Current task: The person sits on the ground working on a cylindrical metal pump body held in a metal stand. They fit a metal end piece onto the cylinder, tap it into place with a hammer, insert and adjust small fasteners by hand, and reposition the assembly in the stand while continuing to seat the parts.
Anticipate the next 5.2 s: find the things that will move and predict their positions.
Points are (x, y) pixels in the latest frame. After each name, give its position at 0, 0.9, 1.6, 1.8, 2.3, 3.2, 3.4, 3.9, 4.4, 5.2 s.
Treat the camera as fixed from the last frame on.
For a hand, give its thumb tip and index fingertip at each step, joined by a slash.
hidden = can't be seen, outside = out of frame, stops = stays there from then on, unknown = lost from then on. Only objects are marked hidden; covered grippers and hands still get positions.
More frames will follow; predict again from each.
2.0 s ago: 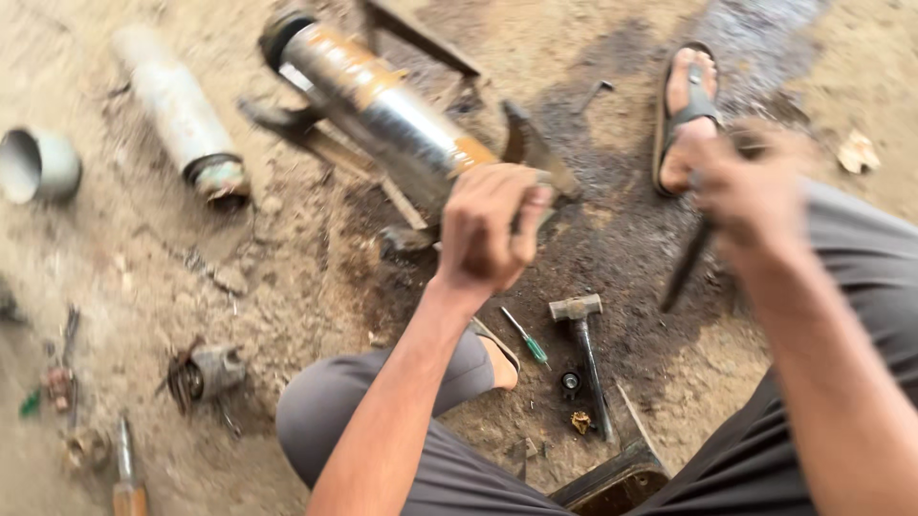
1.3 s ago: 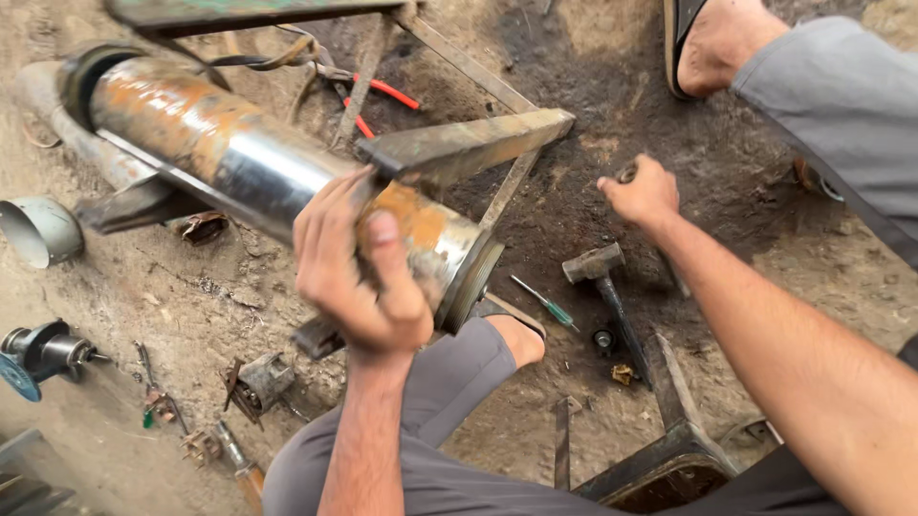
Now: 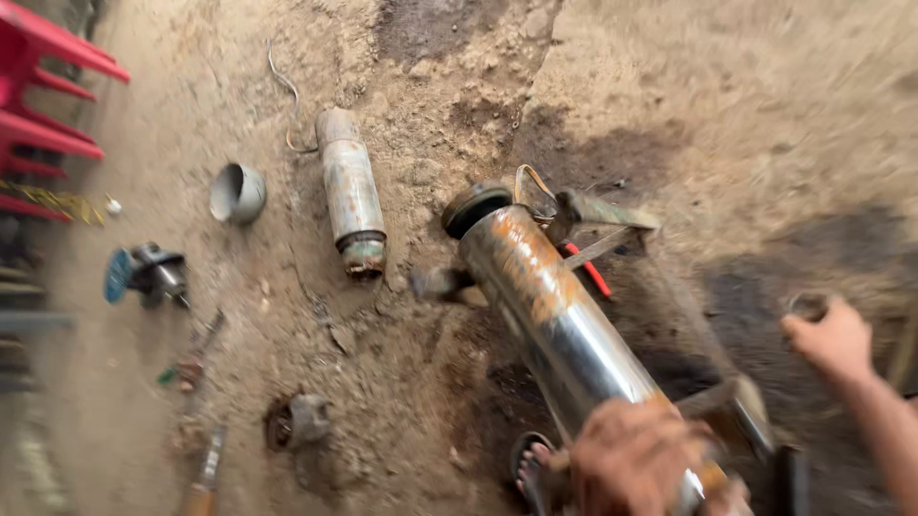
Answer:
rusty steel pump cylinder: (571, 337) (559, 400) stops
left hand: (706, 458)/(710, 448) outside outside outside outside outside outside outside outside outside
right hand: (778, 308)/(806, 297) outside outside outside outside outside outside outside outside outside

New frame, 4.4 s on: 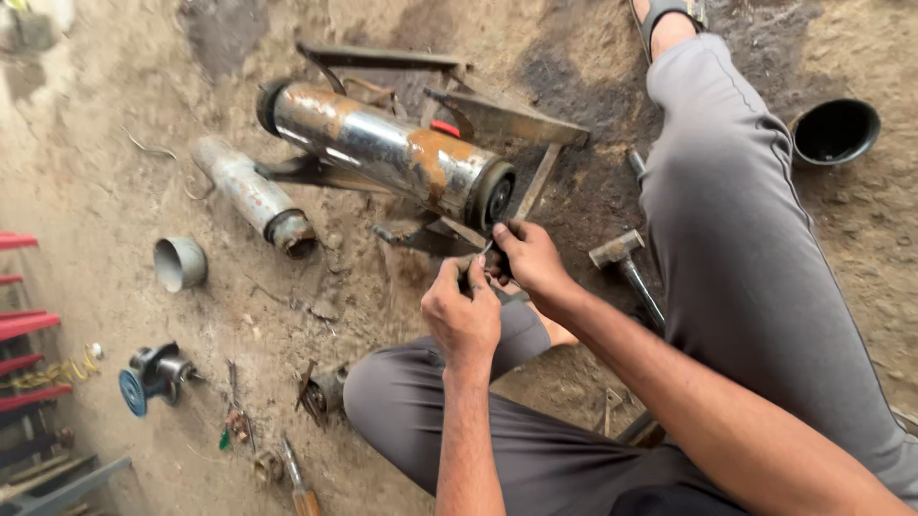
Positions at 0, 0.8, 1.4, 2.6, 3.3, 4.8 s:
black-handled sledge hammer: (624, 262) (624, 262) (624, 262) (615, 251) (608, 223) (539, 244)
right hand: (497, 226)/(492, 243) (499, 214)/(492, 231) (495, 226)/(491, 245) (600, 259)/(624, 254) (568, 230)/(576, 237) (513, 254)/(516, 264)

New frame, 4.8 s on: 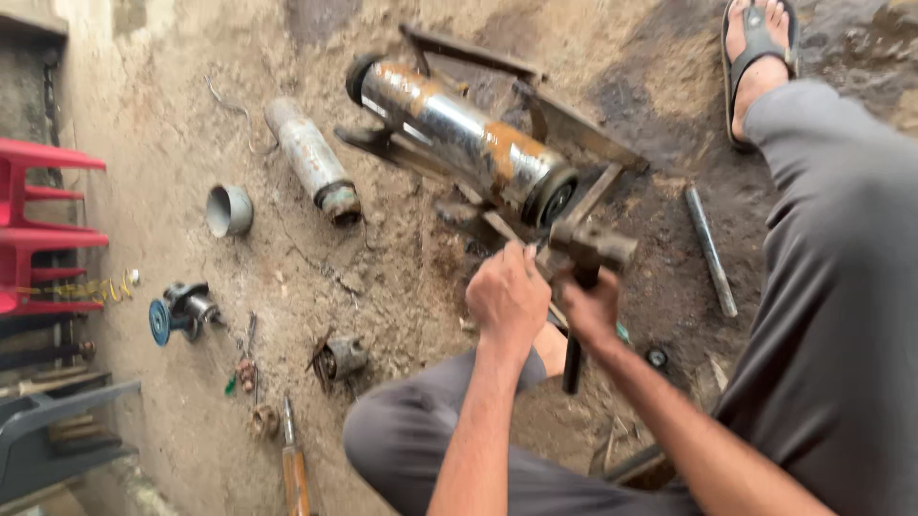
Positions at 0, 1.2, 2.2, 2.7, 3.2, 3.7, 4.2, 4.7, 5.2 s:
black-handled sledge hammer: (590, 261) (623, 260) (595, 253) (614, 270) (604, 269) (583, 254) (608, 287) (609, 281) (580, 238)
small thin metal tool: (538, 247) (522, 236) (537, 245) (531, 246) (533, 240) (532, 239) (530, 237) stops
right hand: (561, 265)/(562, 276) (637, 240)/(630, 228) (613, 231)/(628, 229) (616, 243)/(626, 243) (612, 245)/(626, 245) (606, 244)/(615, 244) (624, 259)/(635, 257) (628, 245)/(637, 245) (623, 232)/(623, 227)

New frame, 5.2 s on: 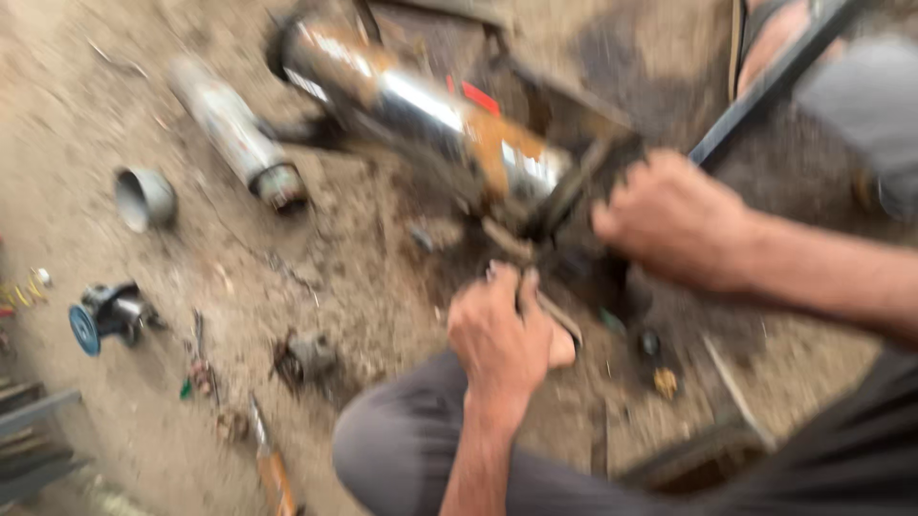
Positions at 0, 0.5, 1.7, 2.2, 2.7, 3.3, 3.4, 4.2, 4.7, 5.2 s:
rusty steel pump cylinder: (423, 122) (423, 122) (428, 129) (430, 128) (447, 129) (442, 116) (446, 111) (400, 107) (395, 106) (403, 109)
black-handled sledge hammer: (602, 265) (606, 290) (573, 287) (621, 274) (646, 270) (660, 269) (663, 264) (649, 220) (666, 256) (648, 242)
left hand: (532, 275)/(520, 288) (530, 278)/(521, 283) (534, 208)/(525, 164) (446, 201)/(477, 93) (424, 144)/(463, 89) (442, 150)/(470, 84) (449, 140)/(477, 77) (557, 180)/(556, 141) (570, 202)/(559, 186) (567, 201)/(553, 190)
right hand: (647, 248)/(647, 241) (642, 261)/(646, 249) (555, 295)/(553, 288) (590, 286)/(590, 288) (607, 285)/(606, 287) (605, 277)/(606, 277) (607, 270)/(613, 274) (605, 228)/(609, 242) (610, 253)/(608, 244) (610, 253)/(611, 250)

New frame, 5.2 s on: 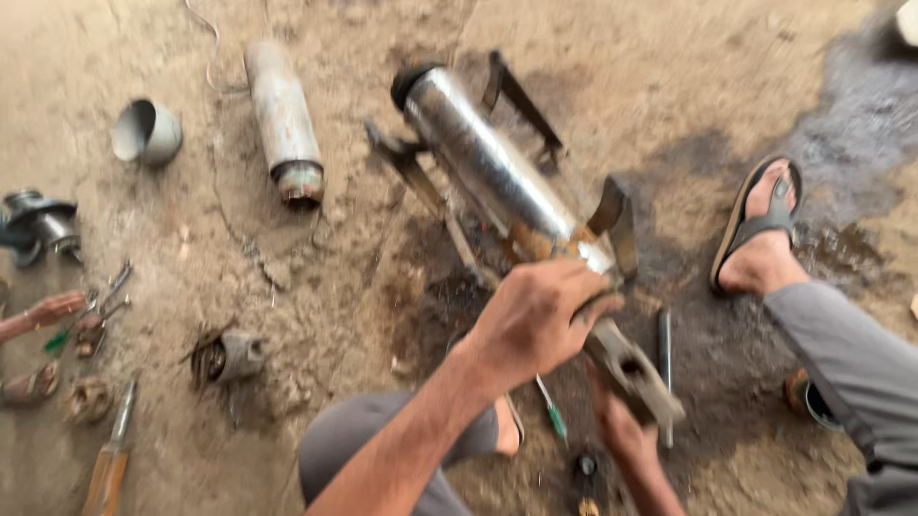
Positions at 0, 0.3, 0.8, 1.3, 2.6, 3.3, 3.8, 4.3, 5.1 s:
black-handled sledge hammer: (631, 376) (646, 380) (625, 380) (637, 418) (640, 438) (652, 387) (707, 403) (693, 395) (712, 396)
left hand: (616, 309)/(605, 295) (618, 317)/(606, 299) (613, 317)/(604, 301) (606, 313)/(597, 294) (595, 311)/(581, 288) (584, 327)/(588, 290) (570, 324)/(585, 288) (575, 322)/(586, 293) (578, 319)/(592, 295)
right hand: (596, 372)/(595, 371) (598, 349)/(599, 355) (583, 367)/(583, 365) (582, 384)/(583, 376) (578, 375)/(580, 392) (614, 384)/(618, 374) (658, 388)/(658, 402) (642, 383)/(646, 382) (659, 383)/(666, 382)

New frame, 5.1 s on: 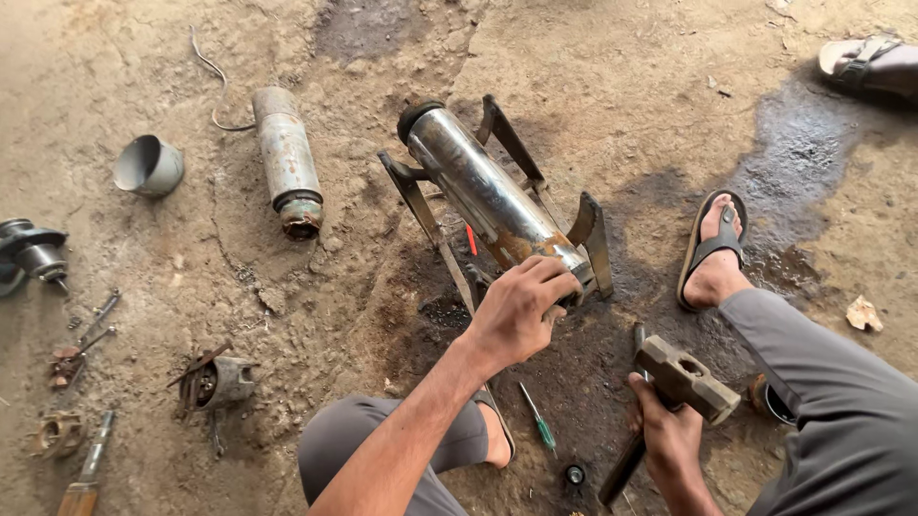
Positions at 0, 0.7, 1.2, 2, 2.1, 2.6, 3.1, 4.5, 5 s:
rusty steel pump cylinder: (495, 201) (486, 198) (490, 192) (489, 186) (491, 190) (490, 191) (390, 169) stops
black-handled sledge hammer: (681, 387) (825, 269) (710, 201) (632, 199) (625, 210) (619, 217) (631, 192) (652, 264) (620, 296)
left hand: (563, 313)/(574, 289) (544, 304)/(559, 245) (569, 311)/(564, 243) (568, 307)/(564, 245) (568, 308)/(563, 247) (569, 311)/(564, 245) (529, 275)/(507, 136) (631, 275)/(605, 205) (600, 300)/(573, 226)
right hand: (635, 379)/(642, 378) (800, 240)/(794, 297) (770, 108)/(783, 173) (556, 212)/(563, 217) (546, 222)/(545, 219) (531, 229)/(527, 225) (536, 222)/(547, 209) (532, 211)/(546, 189) (528, 216)/(544, 188)

